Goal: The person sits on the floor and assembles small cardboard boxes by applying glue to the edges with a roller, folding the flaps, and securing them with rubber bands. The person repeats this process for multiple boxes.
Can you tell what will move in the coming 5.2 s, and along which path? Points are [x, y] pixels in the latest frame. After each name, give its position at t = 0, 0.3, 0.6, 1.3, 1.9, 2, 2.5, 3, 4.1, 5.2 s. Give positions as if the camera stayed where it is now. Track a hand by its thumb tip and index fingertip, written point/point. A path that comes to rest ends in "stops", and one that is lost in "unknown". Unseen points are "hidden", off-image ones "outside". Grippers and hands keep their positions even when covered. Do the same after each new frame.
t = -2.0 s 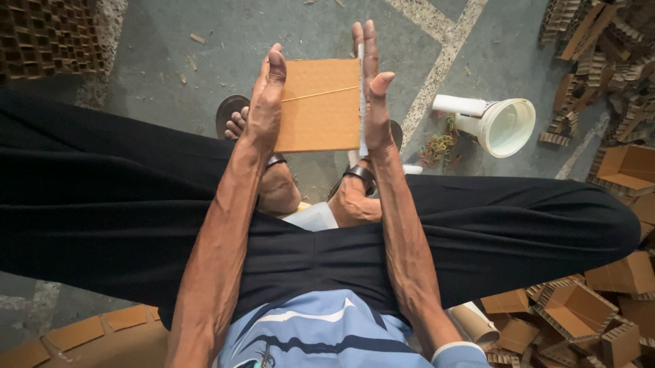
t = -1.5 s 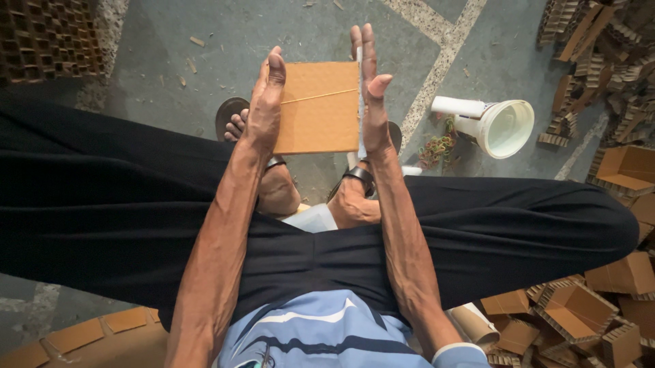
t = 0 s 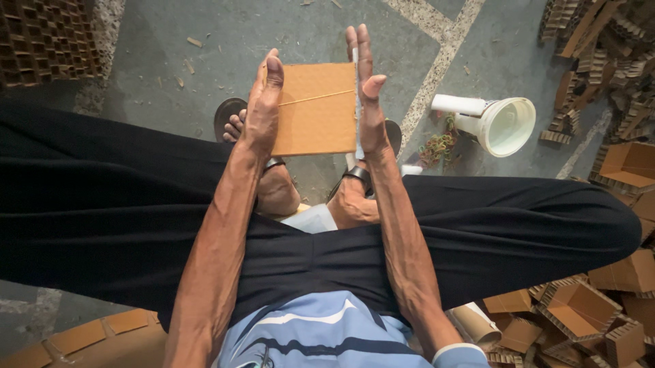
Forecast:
folded cardboard box with rubber band: [315, 108] [315, 108] [314, 109] [314, 107] [316, 107] [320, 99] [319, 99] [307, 83] [326, 94] hidden
bent white foam strip: [358, 105] [358, 105] [357, 106] [356, 106] [359, 109] [364, 95] [366, 58] [358, 62] [370, 32] [370, 32]
right hand: [384, 85]/[364, 35] [384, 85]/[365, 35] [381, 83]/[363, 34] [383, 80]/[353, 31] [379, 74]/[358, 26] [375, 66]/[371, 21] [363, 65]/[404, 15] [370, 80]/[389, 37] [349, 127]/[399, 30] [540, 64]/[524, 70]

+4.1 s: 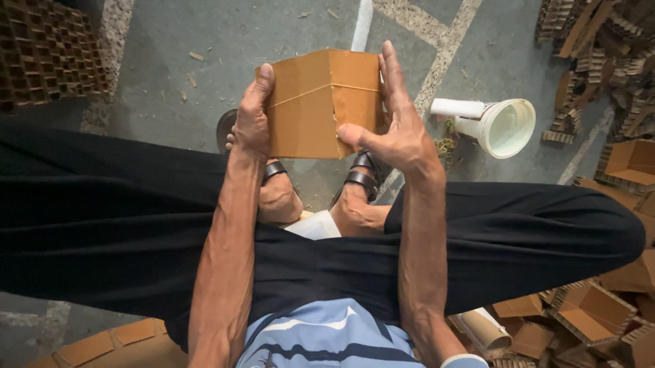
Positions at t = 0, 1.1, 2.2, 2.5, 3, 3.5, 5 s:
white foam glue roller: [457, 108] [457, 108] [457, 108] [457, 108] [457, 108] [457, 108] [538, 120]
stack of flat cardboard box blanks: hidden outside outside outside [44, 112] outside outside
left hand: [261, 64]/[301, 72] [79, 146]/outside outside outside [64, 271]/[35, 247] [157, 47]/[119, 11] outside
right hand: [345, 133]/[392, 41] [530, 70]/[515, 76] [370, 68]/[366, 68] [370, 72]/[366, 77] [365, 80]/[360, 85] [366, 72]/[360, 77] [519, 118]/[523, 124]

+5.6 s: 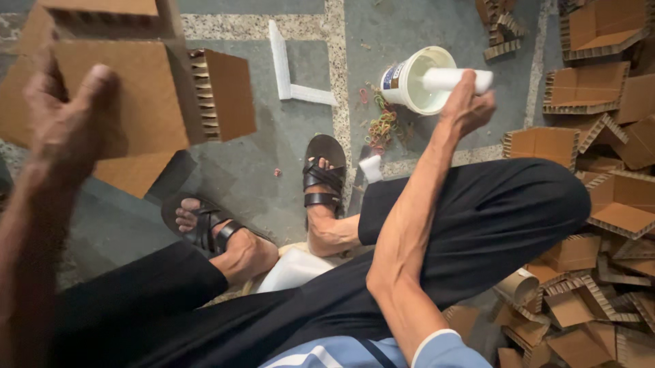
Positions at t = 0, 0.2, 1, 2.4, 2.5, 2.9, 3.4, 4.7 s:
white foam glue roller: [456, 80] [422, 82] [217, 166] [163, 44] [186, 114] [176, 42] [413, 44] [407, 62]
flat three-panel cardboard box blank: [133, 87] [166, 94] [137, 103] [163, 99] [154, 97] [171, 92] [168, 91] [161, 108]
left hand: [107, 69]/[95, 40] [128, 90]/[102, 56] [119, 119]/[80, 86] [152, 132]/[123, 95] [143, 132]/[109, 96] [163, 130]/[134, 98] [159, 131]/[159, 108] [127, 117]/[127, 93]
right hand: [460, 75]/[462, 81] [441, 70]/[435, 83] [246, 138]/[256, 123] [216, 35]/[221, 22] [228, 89]/[234, 72] [221, 46]/[228, 43] [401, 52]/[407, 44] [426, 60]/[418, 57]

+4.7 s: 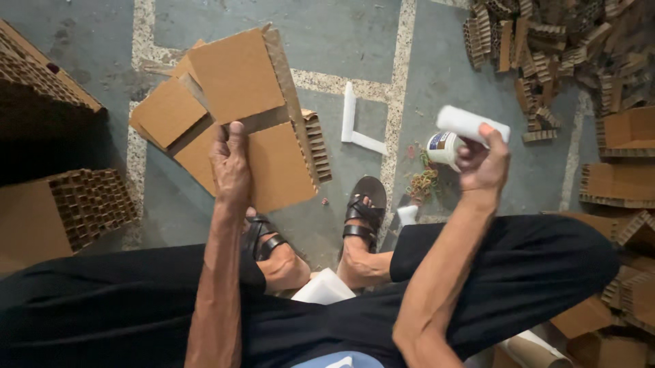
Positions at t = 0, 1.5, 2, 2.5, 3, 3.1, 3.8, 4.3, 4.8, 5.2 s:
white foam glue roller: [473, 126] [354, 74] [360, 77] [363, 98] [359, 111] [361, 132] [405, 78] [353, 129] [387, 135] [420, 127]
flat three-panel cardboard box blank: [261, 125] [289, 144] [293, 142] [295, 143] [296, 144] [292, 146] [287, 137] [289, 134] [281, 130] [265, 128]
left hand: [237, 126]/[240, 109] [268, 146]/[265, 120] [270, 143]/[273, 121] [267, 142]/[272, 122] [266, 141]/[273, 122] [265, 140]/[272, 121] [260, 132]/[275, 119] [262, 135]/[268, 116] [255, 132]/[260, 112] [228, 130]/[243, 112]
right hand: [484, 129]/[477, 125] [352, 85]/[358, 76] [357, 87]/[363, 78] [366, 102]/[368, 97] [356, 112]/[366, 100] [365, 130]/[370, 117] [406, 82]/[412, 74] [353, 138]/[357, 125] [391, 138]/[386, 130] [425, 135]/[430, 127]

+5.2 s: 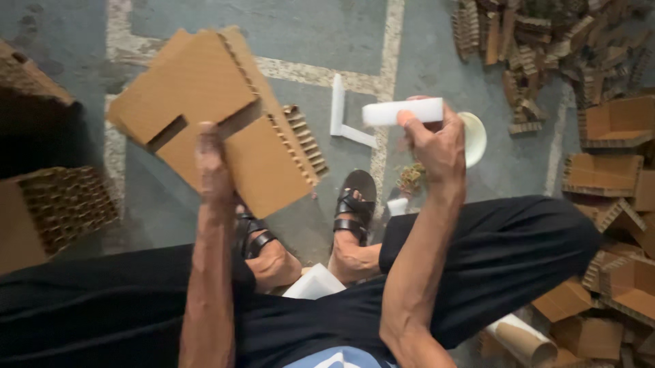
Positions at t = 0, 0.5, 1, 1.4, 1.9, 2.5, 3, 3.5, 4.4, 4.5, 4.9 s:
white foam glue roller: [402, 111] [472, 141] [477, 142] [494, 134] [456, 104] [331, 104] [337, 132] [332, 99] [347, 112] [336, 85] [340, 120]
flat three-panel cardboard box blank: [244, 121] [225, 123] [234, 131] [238, 131] [301, 105] [290, 106] [289, 114] [279, 114] [275, 111] [274, 111] [272, 103]
left hand: [204, 125]/[219, 105] [166, 127]/[204, 109] [173, 133]/[198, 109] [185, 136]/[197, 126] [255, 139]/[262, 121] [268, 146]/[269, 131] [260, 150]/[261, 134] [259, 149]/[263, 133] [242, 145]/[249, 127] [245, 145]/[251, 126] [242, 140]/[245, 121]
right hand: [407, 118]/[412, 110] [476, 142]/[481, 141] [485, 140]/[489, 142] [507, 136]/[512, 139] [472, 108]/[464, 106] [326, 104]/[339, 90] [338, 142]/[343, 126] [316, 102]/[337, 90] [334, 122]/[339, 108] [328, 98]/[338, 80] [328, 130]/[334, 113]

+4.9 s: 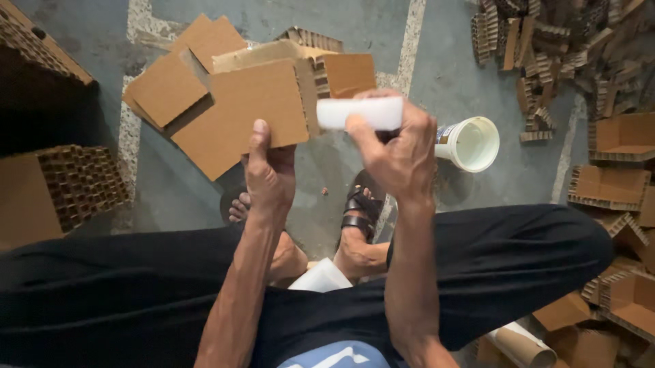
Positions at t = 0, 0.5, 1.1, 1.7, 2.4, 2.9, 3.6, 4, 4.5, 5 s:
white foam glue roller: [359, 113] [463, 103] [483, 128] [464, 137] [319, 135] [323, 140] [321, 126] [317, 84] [313, 111] [335, 84]
flat three-panel cardboard box blank: [290, 94] [305, 69] [316, 106] [315, 102] [305, 108] [308, 110] [312, 140] [312, 140] [310, 140] [309, 135]
left hand: [258, 128]/[262, 110] [267, 102]/[272, 90] [286, 143]/[265, 141] [293, 142]/[276, 146] [288, 147]/[274, 153] [291, 149]/[277, 153] [297, 171]/[286, 175] [299, 173]/[288, 175] [297, 171]/[287, 175] [291, 160]/[278, 162]
right hand: [348, 122]/[353, 107] [453, 116]/[458, 105] [478, 126]/[487, 127] [468, 126]/[466, 135] [314, 136]/[321, 125] [317, 141]/[325, 141] [316, 124]/[321, 121] [314, 87]/[320, 83] [312, 116]/[311, 114] [332, 86]/[336, 80]

